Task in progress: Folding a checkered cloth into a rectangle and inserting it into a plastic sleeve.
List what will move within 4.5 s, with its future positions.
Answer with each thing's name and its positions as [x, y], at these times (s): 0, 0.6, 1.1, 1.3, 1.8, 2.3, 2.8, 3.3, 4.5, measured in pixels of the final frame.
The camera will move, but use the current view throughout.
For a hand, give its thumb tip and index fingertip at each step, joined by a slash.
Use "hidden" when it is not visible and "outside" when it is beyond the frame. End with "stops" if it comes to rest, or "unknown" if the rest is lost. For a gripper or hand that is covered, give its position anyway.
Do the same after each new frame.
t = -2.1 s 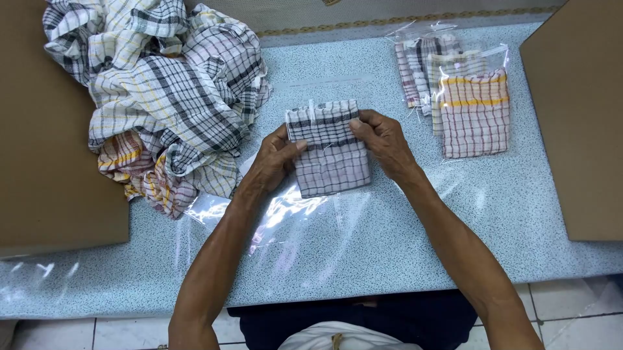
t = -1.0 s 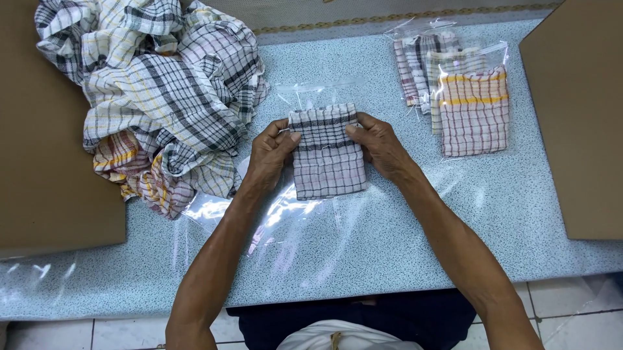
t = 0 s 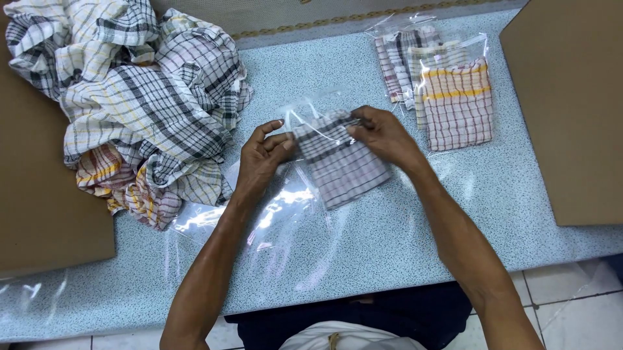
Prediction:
black and lilac checkered cloth in plastic sleeve: [339, 158] [462, 112] [472, 109] [475, 108] [468, 113] stops
left hand: [291, 144]/[282, 123] [297, 147]/[291, 126] [295, 147]/[293, 126] [289, 140]/[285, 123] [254, 131]/[268, 122] [257, 128]/[256, 117] [204, 116]/[211, 105] [265, 134]/[270, 132] [100, 101]/[154, 92]
right hand: [351, 129]/[347, 117] [481, 89]/[491, 74] [420, 123]/[428, 92] [421, 121]/[430, 90] [298, 204]/[287, 176] [276, 224]/[269, 181] [262, 231]/[251, 184] [259, 226]/[249, 185] [257, 264]/[235, 231]

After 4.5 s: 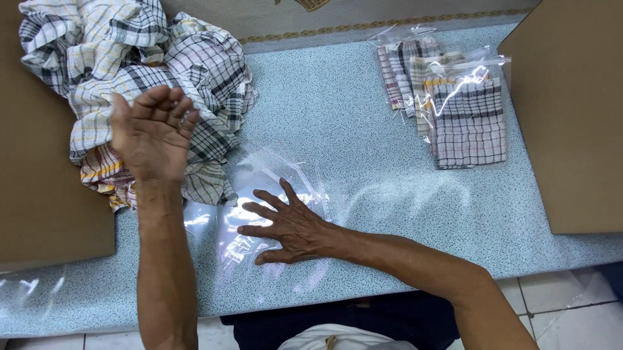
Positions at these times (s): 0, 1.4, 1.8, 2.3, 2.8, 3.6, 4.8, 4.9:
white checkered cloth with dark and green bands: [146, 105] [146, 105] [148, 112] [150, 109] [162, 119] [163, 119] [174, 124] [174, 123]
left hand: [114, 98]/[166, 91] [258, 124]/[257, 111] [221, 115]/[224, 107] [206, 108]/[208, 105] [241, 117]/[242, 114] [250, 124]/[252, 120] [279, 136]/[284, 130] [267, 134]/[273, 127]
right hand: [258, 264]/[238, 231] [277, 185]/[274, 162] [277, 186]/[273, 163] [278, 186]/[275, 162] [278, 179]/[275, 156] [274, 158]/[272, 138] [286, 121]/[284, 116] [282, 132]/[276, 116]

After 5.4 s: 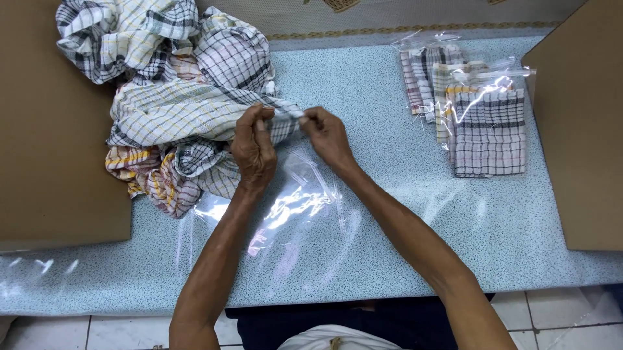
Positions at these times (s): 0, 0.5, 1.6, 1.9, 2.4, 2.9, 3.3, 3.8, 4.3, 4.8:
white checkered cloth with dark and green bands: [206, 114] [263, 113] [255, 123] [287, 139] [374, 162] [366, 167] [363, 170] [362, 182] [342, 161] [327, 148]
crumpled white checkered cloth with yellow lines: hidden hidden [321, 99] [314, 113] [315, 130] [241, 108] [160, 88] [191, 96] [237, 145] [237, 145]
left hand: [256, 122]/[261, 105] [271, 122]/[274, 108] [322, 157]/[324, 153] [320, 163]/[319, 151] [306, 142]/[307, 121] [190, 107]/[189, 104] [140, 99]/[95, 98] [288, 122]/[263, 94] [298, 123]/[296, 115] [273, 118]/[269, 116]
right hand: [303, 120]/[301, 118] [352, 96]/[349, 98] [330, 163]/[325, 159] [362, 116]/[356, 106] [391, 83]/[393, 85] [390, 88]/[387, 88] [374, 99]/[374, 97] [349, 122]/[343, 109] [371, 110]/[365, 101] [389, 85]/[384, 86]

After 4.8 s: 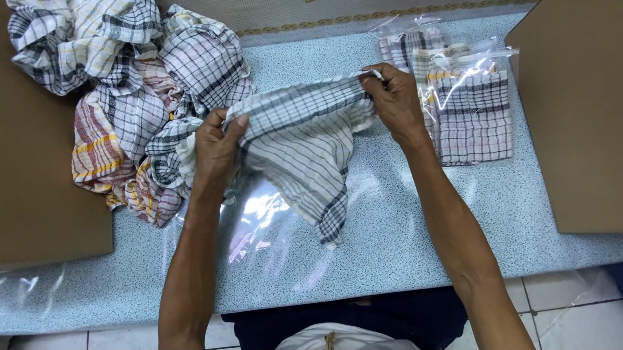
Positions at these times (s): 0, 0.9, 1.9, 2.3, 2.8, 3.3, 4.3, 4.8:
white checkered cloth with dark and green bands: [304, 148] [299, 159] [314, 120] [305, 110] [290, 103] [302, 130] [308, 121] [307, 106]
left hand: [244, 120]/[240, 119] [258, 131]/[249, 112] [270, 122]/[274, 121] [241, 115]/[241, 116] [229, 115]/[227, 112] [227, 116]/[229, 110] [262, 135]/[254, 117] [290, 130]/[299, 143]
right hand: [364, 78]/[358, 79] [335, 101]/[349, 46] [327, 101]/[331, 91] [304, 152]/[306, 147] [364, 91]/[352, 89] [335, 154]/[322, 150] [348, 106]/[349, 84] [358, 121]/[342, 107]

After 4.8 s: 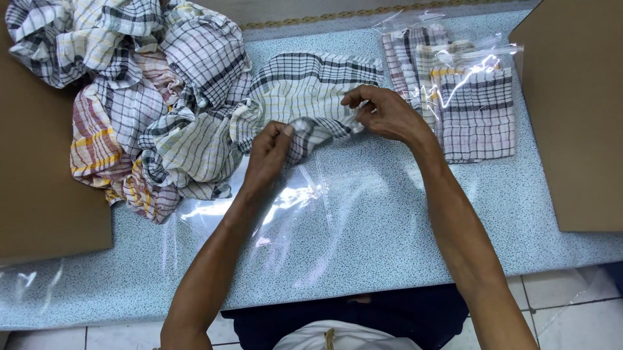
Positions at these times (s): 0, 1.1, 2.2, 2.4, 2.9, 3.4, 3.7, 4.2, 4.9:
white checkered cloth with dark and green bands: [310, 101] [309, 104] [307, 105] [306, 104] [310, 103] [314, 108] [314, 112] [321, 122] [328, 133]
left hand: [292, 125]/[301, 138] [300, 138]/[302, 123] [303, 138]/[307, 136] [296, 134]/[303, 147] [306, 136]/[304, 150] [292, 149]/[306, 144] [308, 155]/[317, 154] [283, 174]/[286, 169] [281, 195]/[275, 187]
right hand: [361, 117]/[344, 103] [339, 125]/[335, 122] [345, 101]/[337, 100] [360, 143]/[326, 113] [338, 138]/[331, 131] [388, 154]/[377, 159] [366, 170]/[365, 119] [354, 172]/[346, 169] [335, 127]/[349, 97]

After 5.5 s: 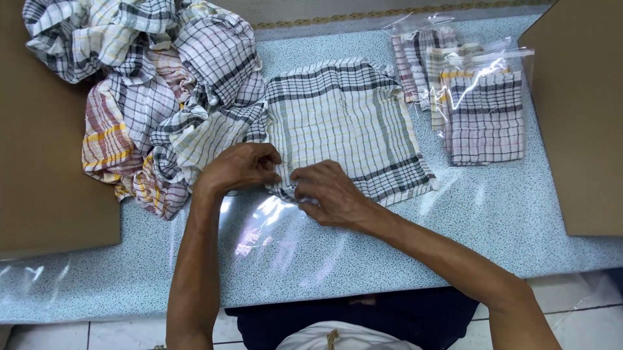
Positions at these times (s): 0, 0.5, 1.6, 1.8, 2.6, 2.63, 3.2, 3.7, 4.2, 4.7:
white checkered cloth with dark and green bands: [342, 133] [341, 136] [347, 137] [349, 136] [351, 141] [351, 141] [341, 136] [343, 135] [342, 142] [334, 142]
crumpled white checkered cloth with yellow lines: [207, 140] [207, 140] [207, 140] [186, 144] [192, 143] stops
left hand: [277, 180]/[277, 169] [276, 178]/[277, 165] [270, 166]/[269, 165] [245, 131]/[240, 110] [272, 114]/[264, 92] [276, 111]/[262, 88] [265, 80]/[262, 56] [273, 76]/[274, 43] [288, 95]/[284, 75] [257, 88]/[264, 86]
right hand: [301, 208]/[301, 201] [289, 246]/[271, 221] [323, 164]/[323, 133] [319, 169]/[330, 142] [290, 127]/[283, 122] [288, 130]/[282, 125] [277, 151]/[271, 125] [280, 144]/[281, 128] [298, 83]/[296, 78] [329, 77]/[325, 75]

